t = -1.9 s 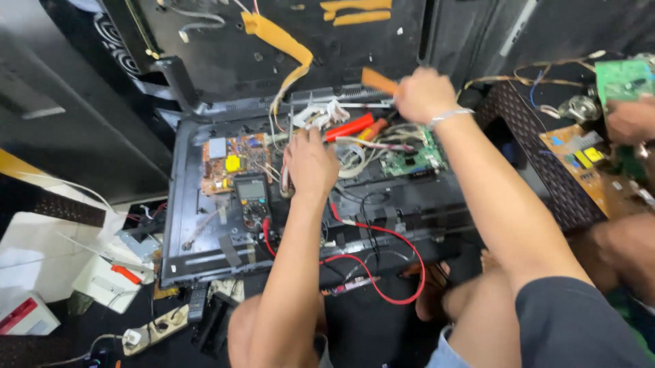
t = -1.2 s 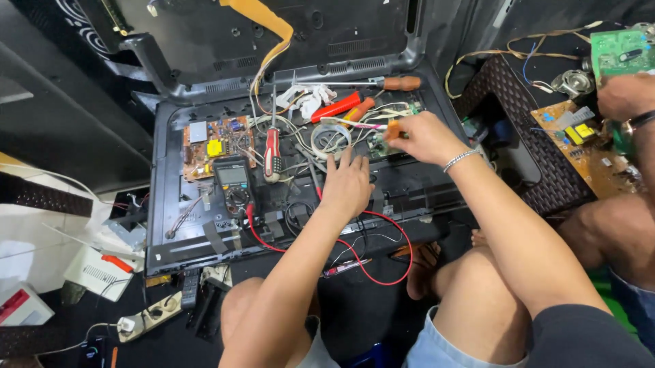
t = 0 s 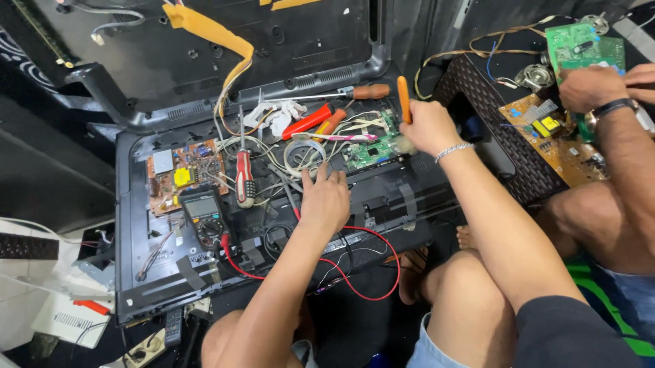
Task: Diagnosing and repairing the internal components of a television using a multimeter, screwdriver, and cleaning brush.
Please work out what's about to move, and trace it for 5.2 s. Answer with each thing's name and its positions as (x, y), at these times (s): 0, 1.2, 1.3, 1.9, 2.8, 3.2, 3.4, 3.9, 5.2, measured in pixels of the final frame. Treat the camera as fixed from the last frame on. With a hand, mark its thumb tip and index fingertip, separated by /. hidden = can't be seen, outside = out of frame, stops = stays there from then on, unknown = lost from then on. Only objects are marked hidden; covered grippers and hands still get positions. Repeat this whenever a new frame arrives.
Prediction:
orange-handled paintbrush: (405, 114) (429, 107) (426, 107) (411, 96) (398, 96) (394, 87) (388, 95) (417, 77) (391, 113)
right hand: (402, 127)/(411, 124) (416, 122)/(418, 119) (416, 117)/(417, 110) (401, 104)/(408, 101) (391, 93)/(395, 97) (388, 94)/(391, 88) (383, 97)/(380, 92) (404, 82)/(405, 77) (384, 126)/(391, 123)

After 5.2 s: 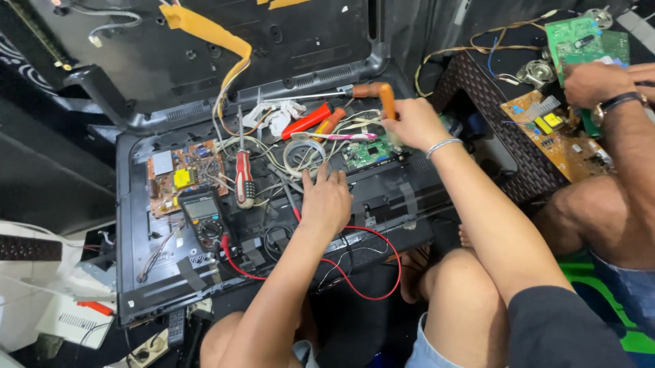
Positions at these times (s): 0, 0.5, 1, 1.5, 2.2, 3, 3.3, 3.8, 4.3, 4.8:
orange-handled paintbrush: (390, 112) (392, 109) (400, 108) (406, 119) (427, 109) (420, 136) (435, 110) (421, 122) (434, 111) (415, 90)
right hand: (383, 125)/(390, 123) (387, 119)/(393, 117) (397, 119)/(400, 120) (400, 134)/(406, 135) (420, 121)/(421, 118) (414, 150)/(417, 149) (429, 122)/(428, 121) (414, 135)/(416, 137) (421, 122)/(420, 118) (402, 94)/(404, 87)

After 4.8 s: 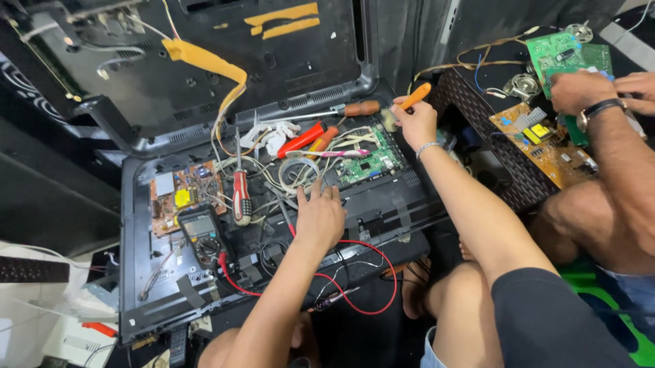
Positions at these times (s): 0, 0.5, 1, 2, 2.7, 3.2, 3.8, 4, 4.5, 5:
orange-handled paintbrush: (406, 104) (381, 104) (352, 101) (332, 132) stops
long screwdriver with brown handle: (322, 113) (322, 113) (322, 113) (322, 113) (317, 120) (320, 115) (417, 68) (412, 90) (365, 115) (416, 106)
right hand: (394, 109)/(395, 102) (375, 114)/(373, 109) (342, 110)/(340, 103) (368, 113)/(371, 98) (361, 109)/(359, 104) (363, 103)/(367, 103) outside outside (374, 27)/(371, 48) (434, 16)/(439, 18)

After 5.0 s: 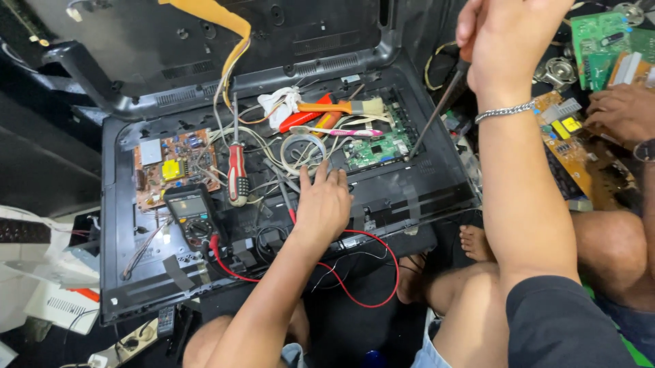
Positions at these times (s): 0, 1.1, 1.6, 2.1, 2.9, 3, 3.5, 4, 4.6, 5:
long screwdriver with brown handle: (450, 88) (473, 88) (465, 90) (464, 94) (476, 65) (475, 36) (358, 80) (339, 88) (345, 89) (345, 89)
pink and white toothbrush: (337, 132) (337, 132) (337, 132) (337, 132) (337, 132) (337, 132) (337, 132) (337, 132) (385, 69) (416, 131)
right hand: outside outside (523, 5)/(498, 10) (509, 18)/(492, 23) outside outside (416, 52)/(416, 59) (373, 75)/(374, 73) (389, 81)/(393, 83) (423, 144)/(408, 133)

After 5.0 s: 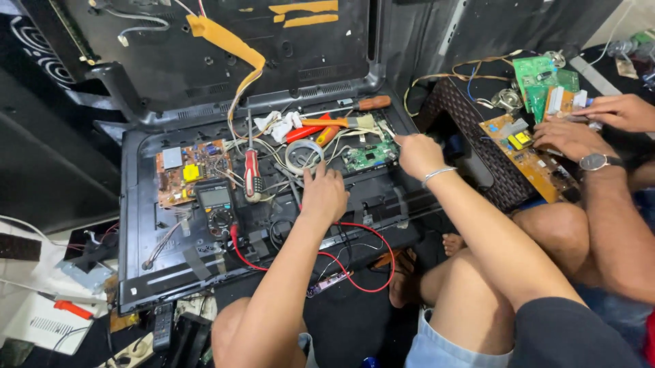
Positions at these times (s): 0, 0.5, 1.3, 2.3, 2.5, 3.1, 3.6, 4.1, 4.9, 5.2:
pink and white toothbrush: (399, 141) (393, 135) (400, 121) (405, 126) (410, 134) (402, 130) (402, 129) (421, 138) (426, 150) (412, 145)
right hand: (405, 150)/(392, 142) (401, 146)/(392, 134) (406, 129)/(395, 122) (410, 132)/(400, 125) (414, 134)/(404, 131) (409, 136)/(398, 130) (408, 137)/(398, 128) (424, 142)/(418, 136) (430, 152)/(425, 150) (415, 150)/(409, 144)

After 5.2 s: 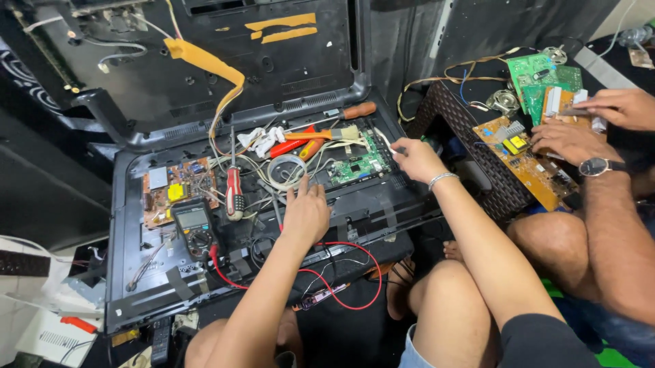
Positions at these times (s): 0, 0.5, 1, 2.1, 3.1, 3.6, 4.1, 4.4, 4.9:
pink and white toothbrush: (395, 152) (384, 136) (370, 120) (409, 136) (423, 138) (414, 140) (403, 129) stops
right hand: (397, 159)/(392, 152) (391, 140)/(380, 137) (377, 104)/(380, 105) (415, 142)/(407, 135) (425, 143)/(417, 135) (416, 142)/(410, 138) (407, 133)/(401, 129) stops

